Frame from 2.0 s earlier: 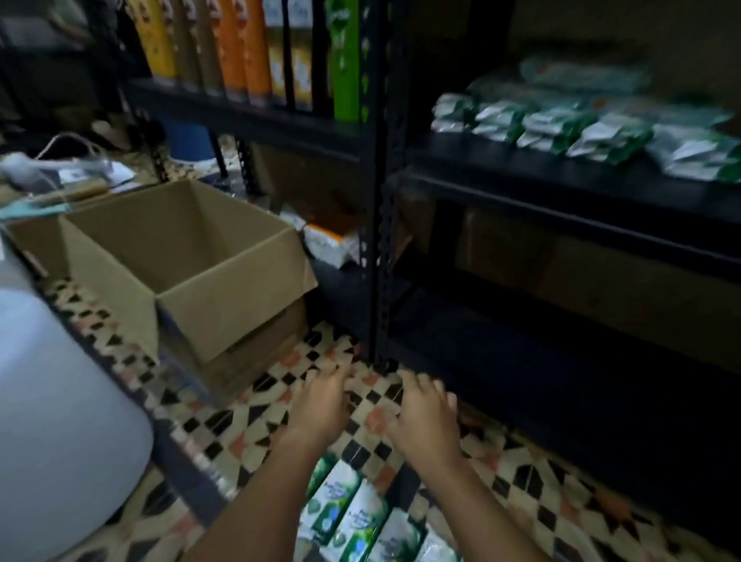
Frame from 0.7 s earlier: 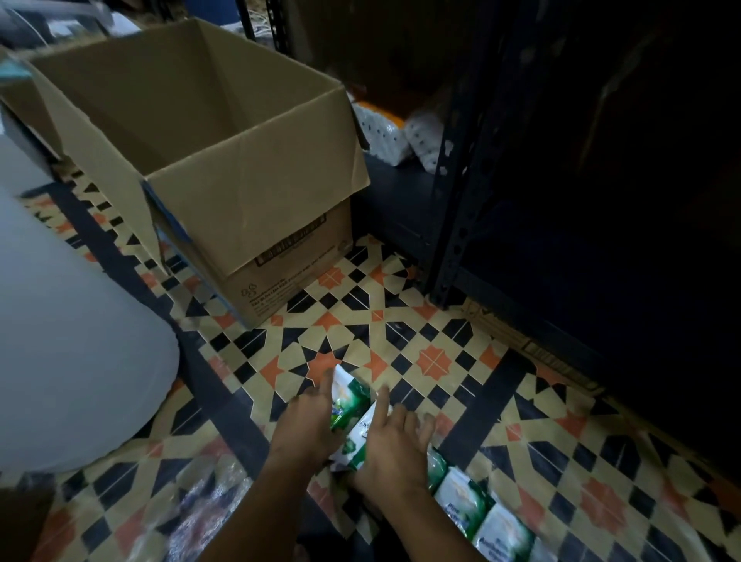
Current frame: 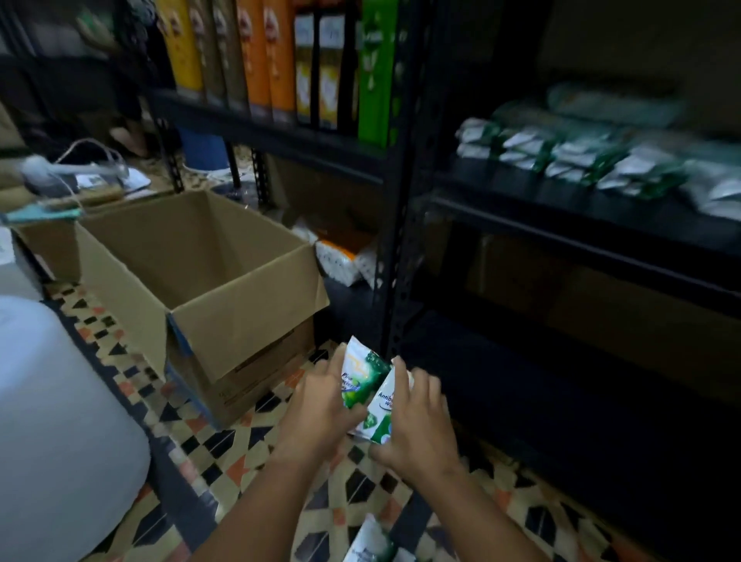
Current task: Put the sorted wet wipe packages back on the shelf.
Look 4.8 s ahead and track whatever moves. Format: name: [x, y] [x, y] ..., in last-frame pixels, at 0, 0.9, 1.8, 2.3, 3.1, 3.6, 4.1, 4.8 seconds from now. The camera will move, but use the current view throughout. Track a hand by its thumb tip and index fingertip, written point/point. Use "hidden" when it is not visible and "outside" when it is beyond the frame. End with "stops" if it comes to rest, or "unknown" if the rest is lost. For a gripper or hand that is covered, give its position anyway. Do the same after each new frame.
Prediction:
green wet wipe pack stack: [360, 372] [533, 116] [522, 135] [506, 138] [502, 147] [509, 137] [503, 136] [469, 144]
green wet wipe pack stack: [381, 411] [574, 153] [562, 160] [548, 159] [543, 158] [543, 158] [529, 154] [533, 159]
left hand: [363, 404]/[342, 336] [539, 146]/[503, 106] [473, 148]/[527, 133] [481, 165]/[486, 159] [462, 151]/[504, 137] [451, 142]/[494, 147] [463, 147]/[515, 101] [422, 390]/[436, 352]
right hand: [354, 436]/[401, 354] [541, 191]/[601, 132] [539, 189]/[572, 151] [530, 182]/[563, 149] [528, 177]/[564, 140] [527, 178]/[563, 140] [515, 169]/[556, 137] [473, 391]/[504, 340]

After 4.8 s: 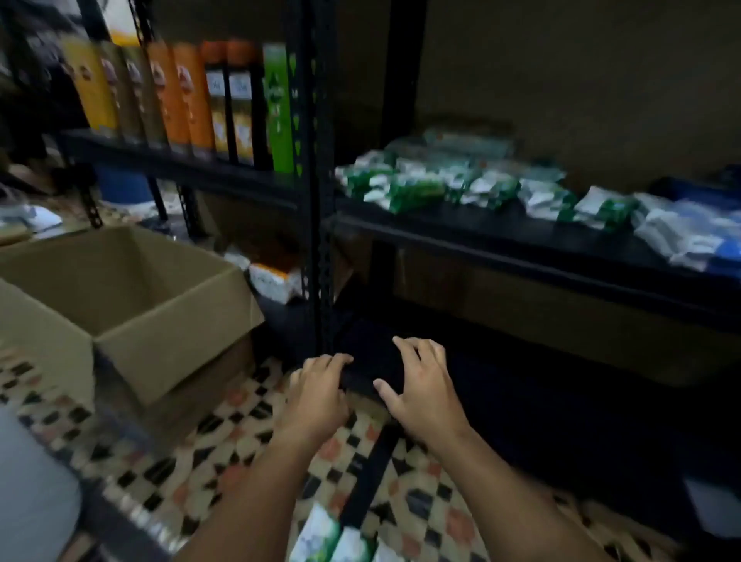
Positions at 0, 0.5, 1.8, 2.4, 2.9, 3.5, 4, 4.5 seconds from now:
green wet wipe pack stack: [316, 536] [319, 541] [332, 437] [441, 250] [471, 198] [460, 199] [456, 199] [437, 203]
green wet wipe pack stack: [352, 547] outside [357, 468] [477, 278] [510, 213] [516, 207] [502, 209] [495, 208]
left hand: [340, 386]/[350, 352] outside/[319, 512] [336, 476]/[337, 437] [439, 282]/[432, 257] [474, 218]/[470, 194] [457, 219]/[451, 198] [463, 212]/[457, 172] [432, 314]/[435, 275]
right hand: [374, 375]/[396, 332] outside/[358, 525] [344, 514]/[370, 424] [457, 335]/[481, 252] [497, 254]/[506, 191] [514, 233]/[515, 195] [498, 229]/[511, 190] [472, 311]/[501, 264]

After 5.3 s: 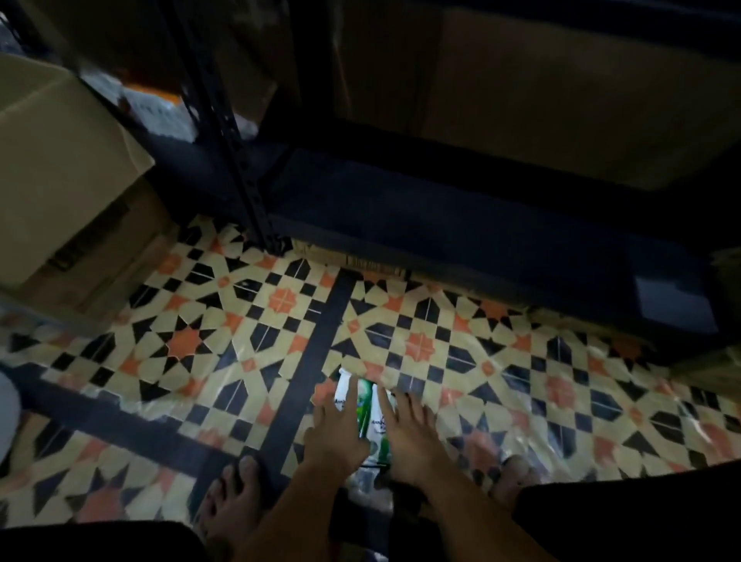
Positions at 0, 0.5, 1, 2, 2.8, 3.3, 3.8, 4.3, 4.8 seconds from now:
green wet wipe pack stack: [354, 401] [365, 402] [417, 299] outside outside outside outside outside outside
green wet wipe pack stack: [379, 426] [384, 428] [444, 325] outside outside outside outside outside outside
left hand: [365, 435]/[349, 376] [366, 430]/[360, 378] [422, 332]/[417, 275] outside outside outside outside outside outside
right hand: [373, 474]/[384, 381] [378, 461]/[395, 377] [422, 364]/[458, 271] outside outside outside outside outside outside

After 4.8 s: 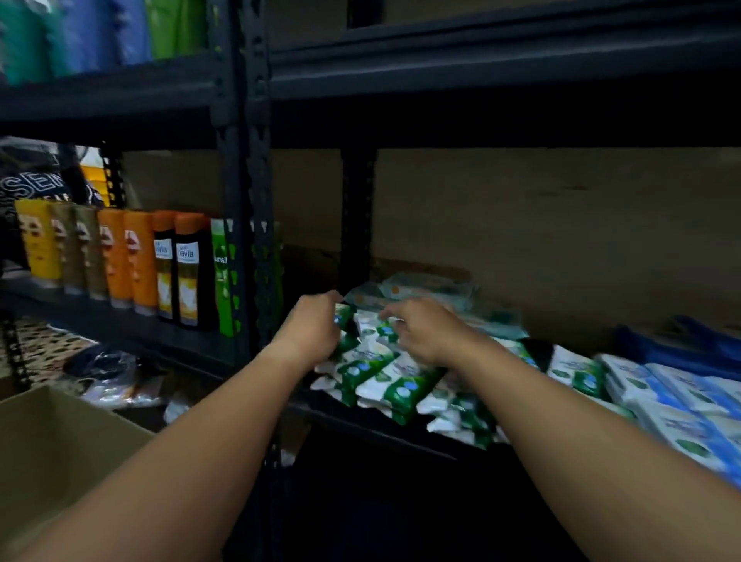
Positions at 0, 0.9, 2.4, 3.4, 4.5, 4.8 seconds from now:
green wet wipe pack stack: [336, 351] [336, 351] [336, 351] [336, 351] [314, 360] [312, 354]
green wet wipe pack stack: [353, 371] [353, 371] [353, 371] [353, 371] [344, 372] [338, 368]
green wet wipe pack stack: [488, 398] [545, 411] stops
left hand: [328, 324]/[342, 305] [331, 311]/[325, 309] [349, 319]/[351, 309] [357, 324]/[365, 317] [328, 351]/[325, 313] [327, 336]/[319, 303]
right hand: [396, 322]/[378, 313] [358, 324]/[376, 319] [357, 323]/[376, 322] [368, 335]/[374, 330] [341, 396]/[353, 348] [337, 390]/[345, 341]

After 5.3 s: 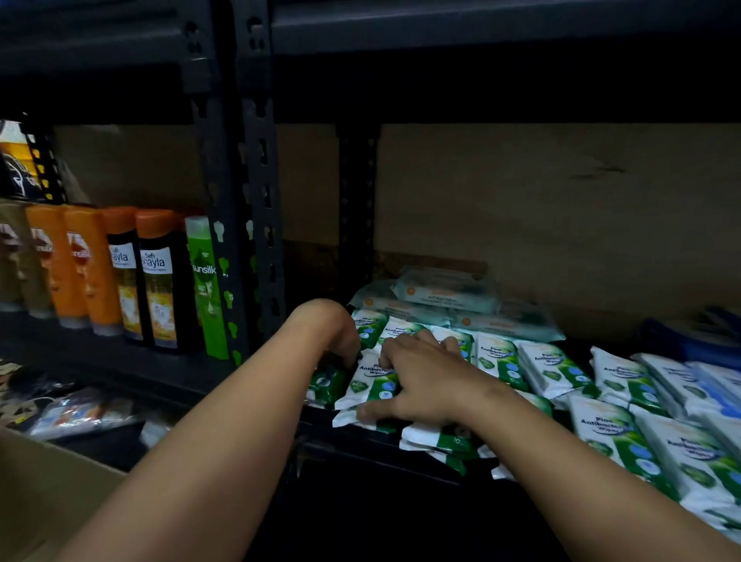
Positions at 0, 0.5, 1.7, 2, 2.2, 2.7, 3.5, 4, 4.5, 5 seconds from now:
green wet wipe pack stack: [326, 380] [332, 380] [326, 385] [338, 384] [339, 385] [336, 381] [343, 357] stops
green wet wipe pack stack: [497, 358] [497, 358] [497, 358] [497, 358] [497, 358] [497, 358] [488, 357] [482, 354] [480, 353] [474, 351]
left hand: [350, 364]/[333, 363] [351, 340]/[342, 342] [350, 367]/[357, 345] [380, 333]/[382, 343] [381, 335]/[369, 357] [368, 333]/[363, 316] [461, 341]/[463, 336] [447, 339]/[447, 338] [442, 365]/[445, 340] [430, 363]/[446, 333]
right hand: [356, 414]/[386, 371] [361, 436]/[382, 361] [362, 427]/[386, 341] [363, 430]/[391, 340] [364, 431]/[395, 361] [354, 425]/[390, 341] [490, 350]/[508, 353] [467, 356]/[491, 362] [462, 358]/[484, 361] [462, 352]/[484, 369]

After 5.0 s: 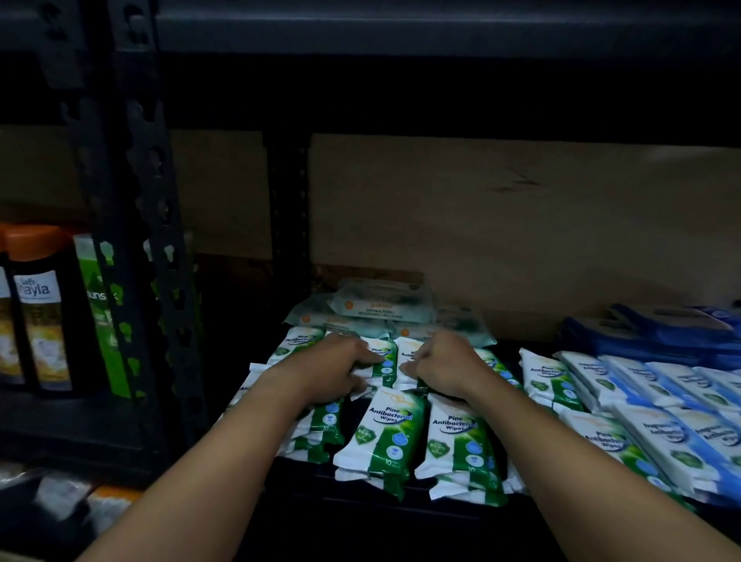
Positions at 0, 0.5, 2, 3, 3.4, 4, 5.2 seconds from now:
green wet wipe pack stack: [315, 426] [315, 426] [299, 416] [302, 414] [316, 417] [317, 415] [303, 409]
green wet wipe pack stack: [382, 438] [382, 438] [363, 426] [363, 423] [364, 425] [365, 423] [354, 390]
green wet wipe pack stack: [460, 447] [460, 447] [424, 431] [422, 437] [423, 434] [426, 432] [423, 438]
green wet wipe pack stack: [496, 367] [496, 367] [496, 367] [496, 367] [496, 367] [496, 367] [501, 386]
left hand: [368, 380]/[384, 347] [367, 390]/[378, 341] [377, 487]/[367, 370] [373, 468]/[368, 374] [348, 500]/[367, 367] [355, 467]/[367, 361] [507, 373]/[530, 358]
right hand: [400, 366]/[422, 380] [378, 372]/[404, 378] [423, 494]/[406, 382] [376, 379]/[405, 352] [390, 384]/[401, 362] [403, 356]/[417, 343] [535, 370]/[533, 354]

